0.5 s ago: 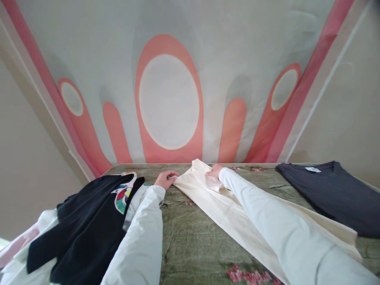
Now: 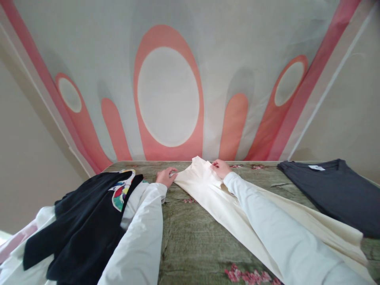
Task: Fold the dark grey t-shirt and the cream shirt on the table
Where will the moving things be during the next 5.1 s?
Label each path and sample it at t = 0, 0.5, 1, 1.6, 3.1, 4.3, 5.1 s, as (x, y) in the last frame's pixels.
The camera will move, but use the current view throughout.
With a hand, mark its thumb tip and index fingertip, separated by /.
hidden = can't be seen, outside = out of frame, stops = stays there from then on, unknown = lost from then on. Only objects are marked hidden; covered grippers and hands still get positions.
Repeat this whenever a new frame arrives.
cream shirt: (233, 212) (233, 214) (234, 215) (247, 199) (251, 217) (220, 226) (222, 222)
left hand: (177, 174)/(177, 172) (176, 172)/(176, 169) (176, 172)/(176, 172) (176, 172)/(175, 172) (208, 181)/(208, 173) (204, 170)/(201, 164) (205, 178)/(199, 169)
right hand: (212, 167)/(213, 167) (212, 168)/(214, 168) (212, 170)/(212, 166) (183, 196)/(181, 183) (307, 281)/(279, 246) outside (221, 166)/(223, 166)

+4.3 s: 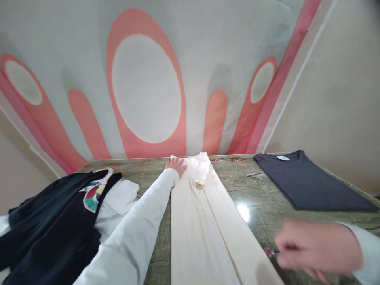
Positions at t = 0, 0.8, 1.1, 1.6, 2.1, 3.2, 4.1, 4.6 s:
cream shirt: (202, 218) (203, 213) (202, 213) (202, 213) (201, 213) (200, 211) (215, 206) (214, 206)
left hand: (187, 166)/(184, 160) (187, 174)/(182, 165) (178, 164)/(174, 158) (174, 156)/(173, 158) (174, 158)/(175, 154) unknown
right hand: (273, 256)/(294, 270) (203, 161)/(205, 161) (204, 164)/(205, 163) (205, 165)/(202, 160) (203, 164)/(202, 159) (202, 169)/(199, 159) (223, 170)/(222, 163) (215, 163)/(219, 165)

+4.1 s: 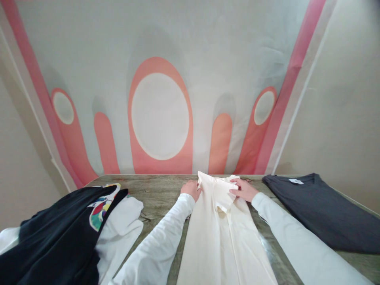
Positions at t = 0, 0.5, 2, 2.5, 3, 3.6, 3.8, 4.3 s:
left hand: (201, 189)/(198, 189) (201, 185)/(198, 186) (196, 182)/(195, 181) (195, 184)/(195, 185) (196, 192)/(195, 192) (213, 201)/(209, 189) (207, 200)/(202, 188) (216, 220)/(210, 202)
right hand: (230, 191)/(230, 183) (223, 183)/(226, 185) (225, 184)/(226, 185) (225, 184)/(226, 185) (225, 184)/(226, 185) (225, 184)/(226, 184) (227, 181)/(227, 182) (207, 196)/(202, 188)

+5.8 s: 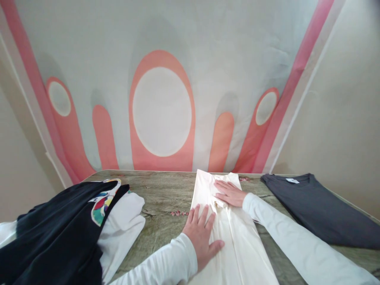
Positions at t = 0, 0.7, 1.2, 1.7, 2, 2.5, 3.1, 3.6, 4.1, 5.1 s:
cream shirt: (224, 231) (225, 234) (225, 233) (223, 229) (226, 232) (225, 240) (225, 245) (225, 241) (225, 235) (222, 235)
right hand: (218, 194)/(214, 184) (235, 189)/(234, 181) (235, 190)/(235, 182) (235, 181)/(236, 174) (234, 186)/(234, 177) (234, 190)/(232, 180) (226, 198)/(222, 189) (226, 197)/(222, 188) (230, 193)/(224, 187) (230, 194)/(226, 186)

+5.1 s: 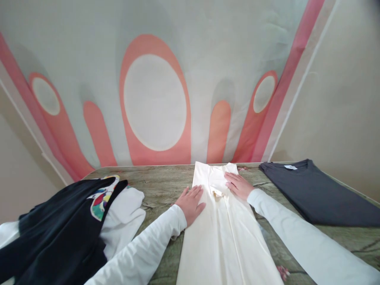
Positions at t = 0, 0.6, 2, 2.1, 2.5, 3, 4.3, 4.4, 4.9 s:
cream shirt: (220, 223) (219, 221) (217, 215) (217, 217) (217, 221) (220, 228) stops
left hand: (204, 204)/(204, 191) (207, 180)/(206, 173) (205, 168)/(201, 163) (204, 169)/(200, 163) (197, 168)/(193, 160) (215, 188)/(214, 180) (216, 186)/(212, 178) (216, 186)/(212, 177) (210, 183)/(211, 177)
right hand: (227, 185)/(223, 177) (227, 184)/(223, 177) (232, 164)/(231, 162) (229, 163)/(227, 161) (228, 166)/(228, 159) (225, 174)/(229, 174) (226, 190)/(220, 189) (225, 190)/(220, 191) (227, 186)/(220, 187)

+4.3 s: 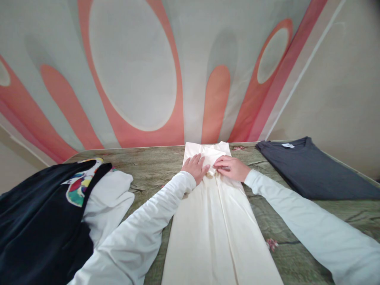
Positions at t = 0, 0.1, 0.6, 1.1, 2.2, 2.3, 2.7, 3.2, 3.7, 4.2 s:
left hand: (209, 167)/(205, 158) (209, 167)/(206, 157) (203, 164)/(204, 158) (205, 166)/(207, 160) (212, 172)/(212, 163) (213, 174)/(213, 165) (213, 177)/(215, 166) (214, 176)/(211, 162) (213, 177)/(211, 161) (210, 171)/(214, 166)
right hand: (220, 170)/(214, 169) (218, 170)/(213, 171) (220, 165)/(213, 167) (225, 162)/(217, 160) (223, 151)/(222, 150) (223, 153)/(222, 151) (214, 155)/(210, 157) (223, 164)/(215, 165) (222, 164)/(217, 164) (220, 166)/(216, 166)

